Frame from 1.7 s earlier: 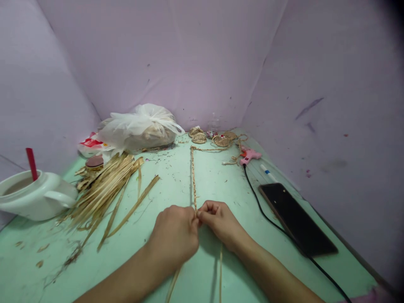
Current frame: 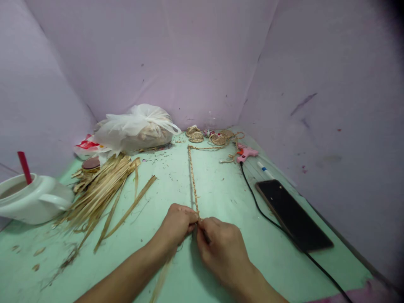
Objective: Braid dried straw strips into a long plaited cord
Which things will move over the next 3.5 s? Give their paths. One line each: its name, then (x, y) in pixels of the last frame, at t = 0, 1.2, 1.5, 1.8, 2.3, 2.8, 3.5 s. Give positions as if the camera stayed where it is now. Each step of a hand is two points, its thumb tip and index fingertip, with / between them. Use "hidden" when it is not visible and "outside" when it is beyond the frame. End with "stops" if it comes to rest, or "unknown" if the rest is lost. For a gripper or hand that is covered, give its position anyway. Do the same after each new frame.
left hand: (198, 219)/(190, 226) (192, 219)/(192, 232) (195, 235)/(195, 238) (196, 216)/(191, 230) (192, 220)/(189, 228) (193, 222)/(187, 227) (198, 221)/(194, 228)
right hand: (201, 228)/(199, 236) (192, 214)/(194, 222) (192, 213)/(191, 219) (192, 213)/(192, 218) (195, 220)/(193, 226) (206, 227)/(204, 236) (202, 205)/(201, 213)

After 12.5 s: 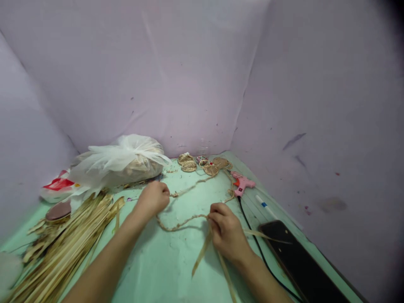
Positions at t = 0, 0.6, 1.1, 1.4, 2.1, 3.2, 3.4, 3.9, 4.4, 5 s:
braided straw cord: (174, 228) (197, 217) (192, 199) (195, 219) (200, 209) (190, 219) (189, 218) (193, 227) (193, 230) (180, 214)
left hand: (170, 199)/(174, 202) (195, 216)/(190, 224) (175, 196)/(172, 202) (194, 212)/(189, 219) unknown
right hand: (210, 224)/(202, 226) (206, 233)/(192, 226) (224, 215)/(214, 214) (200, 233)/(192, 236) (197, 239)/(189, 235) (198, 236)/(187, 229) (200, 233)/(191, 230) (198, 240)/(189, 237) (200, 243)/(190, 239) (187, 262)/(182, 270)

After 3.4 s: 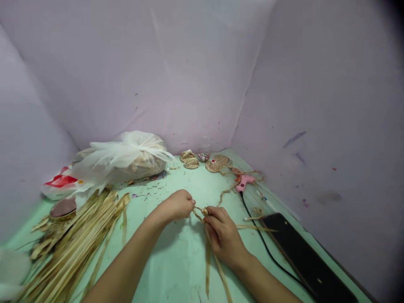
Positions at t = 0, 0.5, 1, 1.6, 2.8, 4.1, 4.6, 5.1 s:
braided straw cord: (198, 212) (202, 221) (204, 223) (188, 209) (210, 209) (204, 206) (210, 207) (215, 205)
left hand: (194, 205)/(190, 215) (195, 212)/(190, 217) (205, 219)/(199, 224) (174, 188)/(169, 196) (203, 219)/(204, 222) (201, 202)/(198, 205) (211, 212)/(210, 209) (209, 213)/(213, 216)
right hand: (210, 226)/(201, 224) (208, 233)/(200, 230) (211, 235)/(202, 231) (199, 253)/(195, 260) (226, 204)/(220, 210) (221, 208)/(216, 208) (211, 213)/(205, 221) (214, 218)/(204, 213)

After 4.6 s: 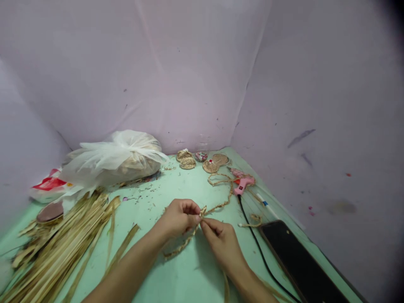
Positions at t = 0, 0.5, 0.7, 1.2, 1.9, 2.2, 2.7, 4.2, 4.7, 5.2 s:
braided straw cord: (201, 215) (207, 212) (208, 211) (210, 210) (202, 204) (203, 204) (203, 209) (180, 214) (175, 199) (174, 204)
left hand: (200, 220)/(200, 217) (199, 221)/(203, 224) (201, 220)/(206, 224) (202, 223)/(205, 219) (197, 220)/(198, 229) (196, 224)/(197, 230) (198, 222)/(198, 227) (180, 187)/(179, 189) (177, 175)/(176, 175) (179, 179)/(179, 181)
right hand: (202, 221)/(195, 229) (205, 226)/(195, 219) (205, 226)/(196, 228) (211, 212)/(212, 229) (203, 223)/(206, 237) (200, 228)/(200, 237) (205, 222)/(207, 225) (184, 186)/(187, 198) unknown

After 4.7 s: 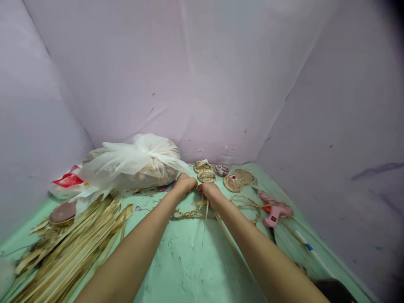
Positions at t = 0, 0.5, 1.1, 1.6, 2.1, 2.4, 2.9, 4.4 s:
braided straw cord: (189, 215) (188, 221) (190, 228) (204, 227) (221, 244) (237, 216) stops
left hand: (195, 187)/(194, 187) (196, 192)/(196, 194) (200, 194)/(197, 194) (195, 236)/(189, 226) outside (192, 212)/(192, 218) (200, 200)/(195, 210) (200, 215)/(199, 211)

